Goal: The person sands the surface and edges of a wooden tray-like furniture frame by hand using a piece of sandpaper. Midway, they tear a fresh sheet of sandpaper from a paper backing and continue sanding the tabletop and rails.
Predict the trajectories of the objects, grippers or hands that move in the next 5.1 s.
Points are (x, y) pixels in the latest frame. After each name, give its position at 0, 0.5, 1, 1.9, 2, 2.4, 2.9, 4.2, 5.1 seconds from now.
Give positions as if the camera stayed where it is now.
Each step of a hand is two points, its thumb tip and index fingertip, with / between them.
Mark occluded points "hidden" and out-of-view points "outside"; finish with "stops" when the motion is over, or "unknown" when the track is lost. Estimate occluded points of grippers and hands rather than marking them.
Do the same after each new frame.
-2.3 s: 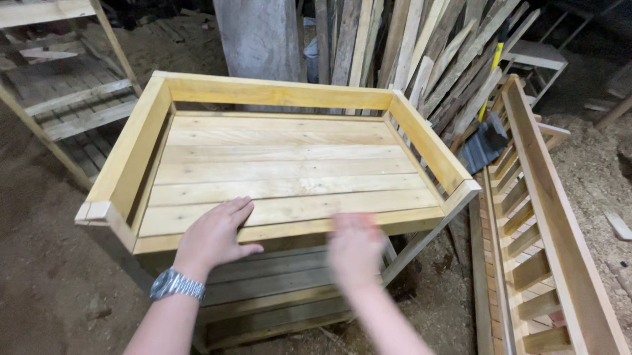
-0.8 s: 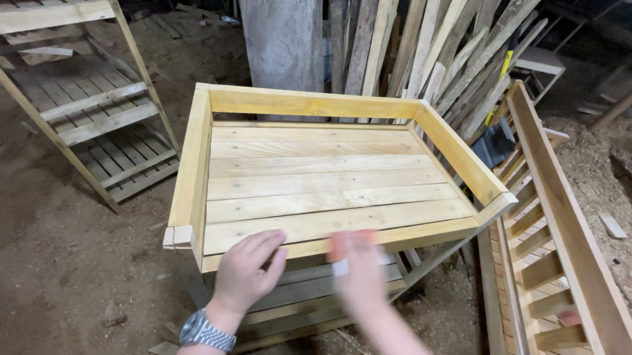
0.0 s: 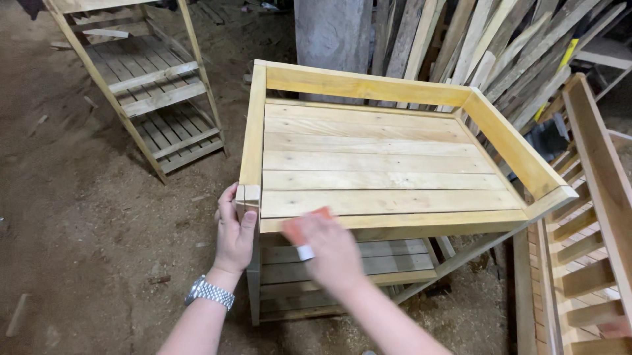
folded orange sandpaper: (308, 230) (310, 227) (299, 231) (384, 219) (297, 215) (432, 212) (386, 207) (348, 208) (367, 193)
left hand: (253, 211)/(237, 185) (259, 208)/(241, 181) (258, 212)/(242, 183) (257, 212)/(239, 185) (252, 213)/(236, 186) (257, 215)/(239, 188) (258, 216)/(241, 188) (255, 178)/(260, 163) (260, 188)/(261, 162)
right hand: (314, 246)/(302, 221) (307, 250)/(292, 224) (288, 256)/(277, 228) (365, 210)/(354, 216) (286, 232)/(284, 215) (411, 205)/(408, 193) (361, 202)/(359, 186) (332, 212)/(332, 191) (343, 192)/(341, 181)

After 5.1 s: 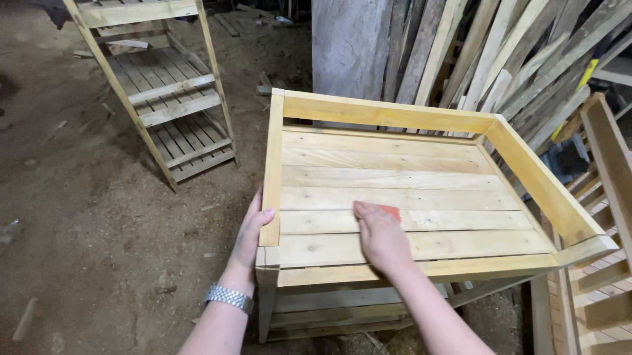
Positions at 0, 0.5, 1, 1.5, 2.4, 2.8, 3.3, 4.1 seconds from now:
folded orange sandpaper: (380, 217) (386, 224) (360, 227) (323, 233) (452, 238) (500, 243) (468, 241) (460, 246)
left hand: (271, 211)/(272, 182) (271, 212)/(273, 183) (270, 214)/(275, 184) (266, 213)/(273, 183) (355, 262)/(339, 220) (363, 277)/(337, 223) (360, 270)/(350, 226) (359, 268)/(361, 226)
right hand: (355, 216)/(352, 203) (368, 227)/(363, 212) (351, 236)/(340, 224) (312, 249)/(305, 232) (436, 228)/(432, 227) (478, 228)/(475, 215) (453, 231)/(447, 225) (444, 251)/(441, 241)

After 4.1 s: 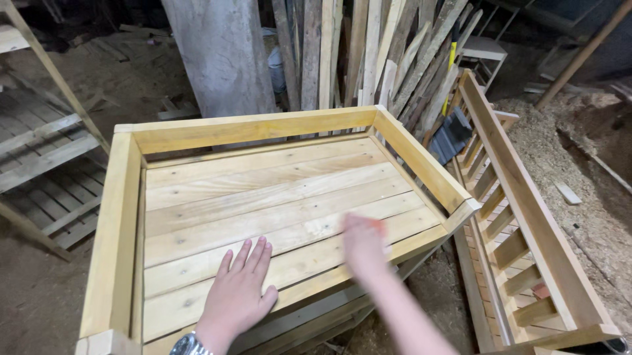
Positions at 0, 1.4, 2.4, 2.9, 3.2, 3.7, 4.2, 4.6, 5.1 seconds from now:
folded orange sandpaper: (367, 232) (414, 209) (384, 196) (377, 201) (338, 222) (364, 221) (376, 218) (329, 220) (325, 216)
left hand: (271, 287)/(266, 241) (322, 267)/(305, 226) (294, 247)/(275, 209) (297, 249)/(277, 211) (299, 248)/(276, 211) (299, 248)/(277, 210) (300, 248)/(278, 210) (305, 252)/(290, 214) (305, 252)/(286, 213)
right hand: (355, 240)/(351, 231) (395, 201)/(397, 185) (370, 193)/(364, 185) (363, 205)/(361, 190) (317, 240)/(327, 213) (347, 224)/(351, 210) (361, 224)/(362, 210) (309, 241)/(313, 217) (307, 238)/(308, 213)

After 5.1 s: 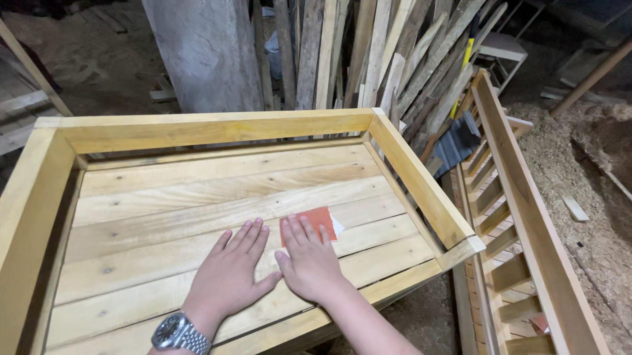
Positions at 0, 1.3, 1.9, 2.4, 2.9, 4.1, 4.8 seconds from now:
folded orange sandpaper: (309, 228) (333, 214) (346, 213) (355, 227) (350, 232) (251, 233) (249, 254)
left hand: (279, 274)/(263, 225) (232, 285)/(195, 232) (244, 281)/(207, 230) (246, 280)/(209, 228) (250, 278)/(214, 225) (239, 276)/(206, 219) (212, 263)/(201, 214)
right hand: (287, 252)/(291, 223) (312, 223)/(315, 201) (315, 213)/(325, 190) (324, 222)/(329, 211) (317, 225)/(322, 215) (235, 252)/(236, 231) (235, 284)/(231, 251)

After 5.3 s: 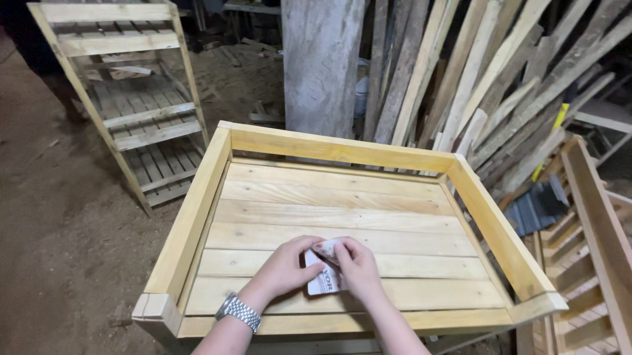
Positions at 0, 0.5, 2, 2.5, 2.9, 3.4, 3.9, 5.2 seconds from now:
folded orange sandpaper: (326, 267) (316, 238) (269, 220) (275, 217) (273, 222) (242, 226) (230, 231) (218, 215)
left hand: (318, 266)/(321, 243) (275, 219)/(274, 218) (224, 257)/(216, 262) (227, 254)/(219, 258) (228, 253)/(215, 255) (210, 249)/(198, 250) (199, 252)/(187, 252) (194, 242)/(183, 264)
right hand: (335, 244)/(328, 245) (315, 232)/(315, 212) (268, 227)/(261, 214) (276, 228)/(268, 217) (268, 229)/(263, 218) (233, 232)/(229, 219) (227, 240)/(217, 220) (213, 222)/(221, 186)

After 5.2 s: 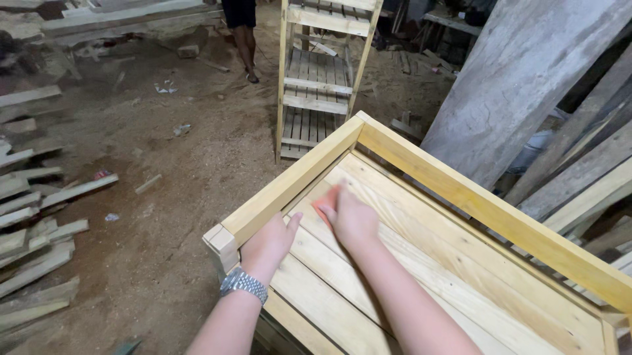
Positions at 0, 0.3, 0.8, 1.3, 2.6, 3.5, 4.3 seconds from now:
folded orange sandpaper: (330, 205) (334, 207) (327, 215) (313, 215) (346, 218) (356, 223) (336, 210)
left hand: (300, 218)/(282, 229) (300, 214)/(285, 224) (294, 211)/(282, 222) (288, 212)/(285, 222) (314, 203)/(310, 206) (312, 206)/(308, 213) (312, 209)/(309, 211)
right hand: (322, 208)/(346, 181) (328, 210)/(345, 187) (323, 213)/(336, 200) (308, 213)/(323, 199) (343, 214)/(358, 204) (345, 224)/(360, 199) (330, 208)/(347, 197)

